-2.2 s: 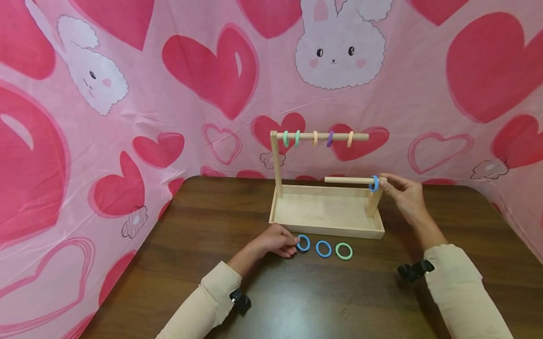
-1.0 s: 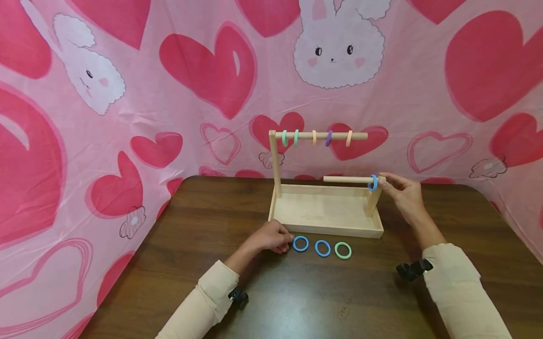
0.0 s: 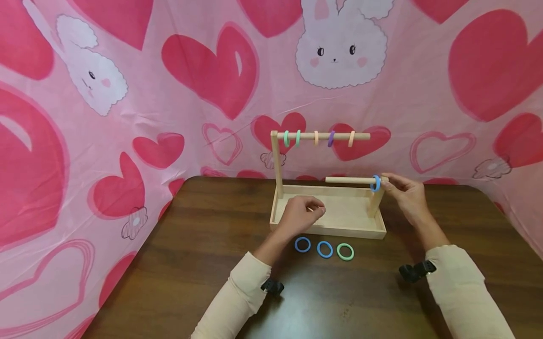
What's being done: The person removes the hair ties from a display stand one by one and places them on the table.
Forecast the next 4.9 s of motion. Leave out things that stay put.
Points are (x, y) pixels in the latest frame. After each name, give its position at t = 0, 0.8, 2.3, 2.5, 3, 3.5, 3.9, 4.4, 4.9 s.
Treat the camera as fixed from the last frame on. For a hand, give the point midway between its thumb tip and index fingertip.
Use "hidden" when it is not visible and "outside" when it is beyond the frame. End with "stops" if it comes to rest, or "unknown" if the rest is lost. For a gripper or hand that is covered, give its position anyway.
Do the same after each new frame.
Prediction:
blue hair tie: (376, 184) (376, 184) (376, 184) (377, 183) (376, 182) (375, 182) (371, 182) (367, 182) (364, 183)
left hand: (326, 210) (351, 208) (378, 190) (379, 189) (382, 190) (378, 189) (375, 190) (371, 190) (366, 191)

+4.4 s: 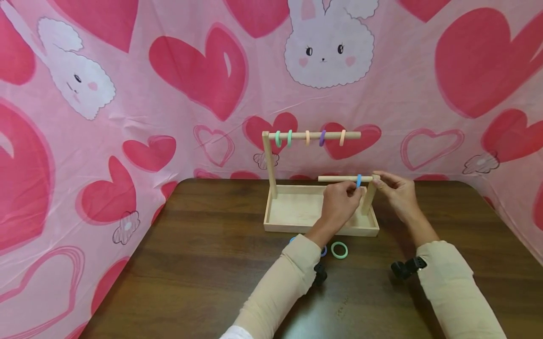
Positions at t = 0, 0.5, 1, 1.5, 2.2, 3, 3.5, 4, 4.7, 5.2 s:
blue hair tie: (359, 181) (355, 181) (354, 179) (345, 176) (328, 177) (314, 176) (297, 175) (295, 183) (290, 197) (285, 213)
left hand: (363, 189) (358, 189) (357, 184) (348, 178) (328, 176) (315, 176) (298, 179) (295, 187) (287, 203) (282, 218)

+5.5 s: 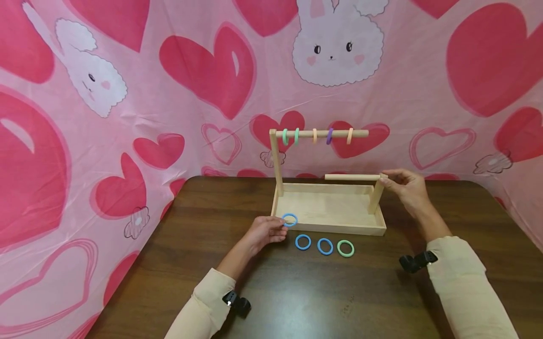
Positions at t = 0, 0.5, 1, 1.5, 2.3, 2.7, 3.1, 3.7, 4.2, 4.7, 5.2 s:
blue hair tie: (289, 220) (286, 230) (284, 236) stops
left hand: (285, 225) (282, 235) (282, 241) (277, 236) (272, 187) (271, 153) (273, 132) stops
right hand: (385, 176) (385, 176) (384, 175) (384, 176) (385, 175) (385, 175) (385, 175) (384, 176) (385, 175) (385, 175) (373, 160)

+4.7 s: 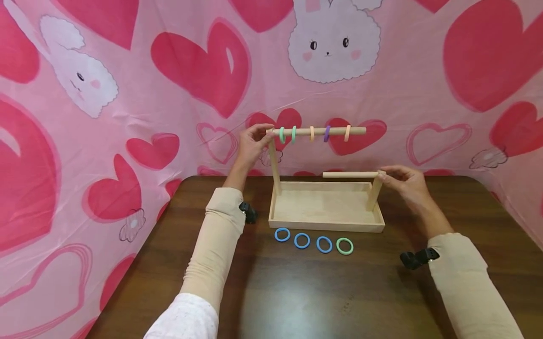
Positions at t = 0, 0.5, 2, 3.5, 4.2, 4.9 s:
peach hair tie: (347, 133) (347, 133) (347, 133) (356, 132) (365, 131) (371, 133)
right hand: (382, 172) (371, 158) (348, 138) (356, 134) (365, 134) (372, 133)

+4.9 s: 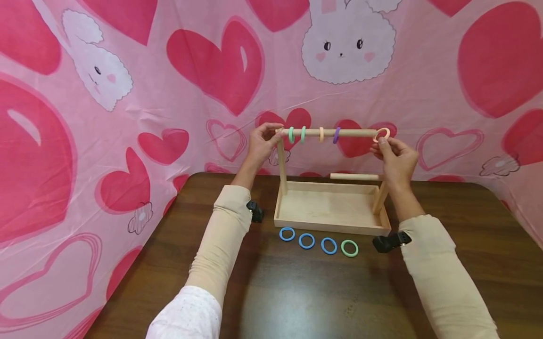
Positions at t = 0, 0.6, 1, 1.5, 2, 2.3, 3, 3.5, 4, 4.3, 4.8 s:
peach hair tie: (382, 136) (386, 139) (388, 144) (389, 154) (385, 168) (383, 176) (380, 192) (380, 208) (377, 226) (374, 233) (372, 242)
right hand: (382, 136) (388, 141) (392, 146) (393, 158) (391, 173) (389, 181) (386, 198) (387, 215) (385, 233) (384, 239) (381, 249)

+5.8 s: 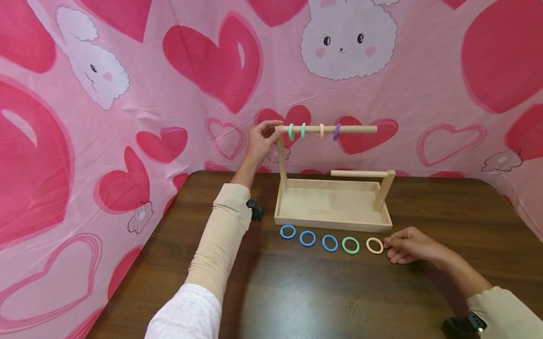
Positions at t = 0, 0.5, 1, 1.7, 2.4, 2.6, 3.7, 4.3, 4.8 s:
purple hair tie: (337, 132) (337, 132) (337, 132) (337, 132) (337, 132) (337, 132) (337, 131) (340, 130) (351, 129)
right hand: (387, 249) (385, 223) (364, 178) (349, 157) (340, 143) (338, 140) (335, 132) (337, 131) (348, 132)

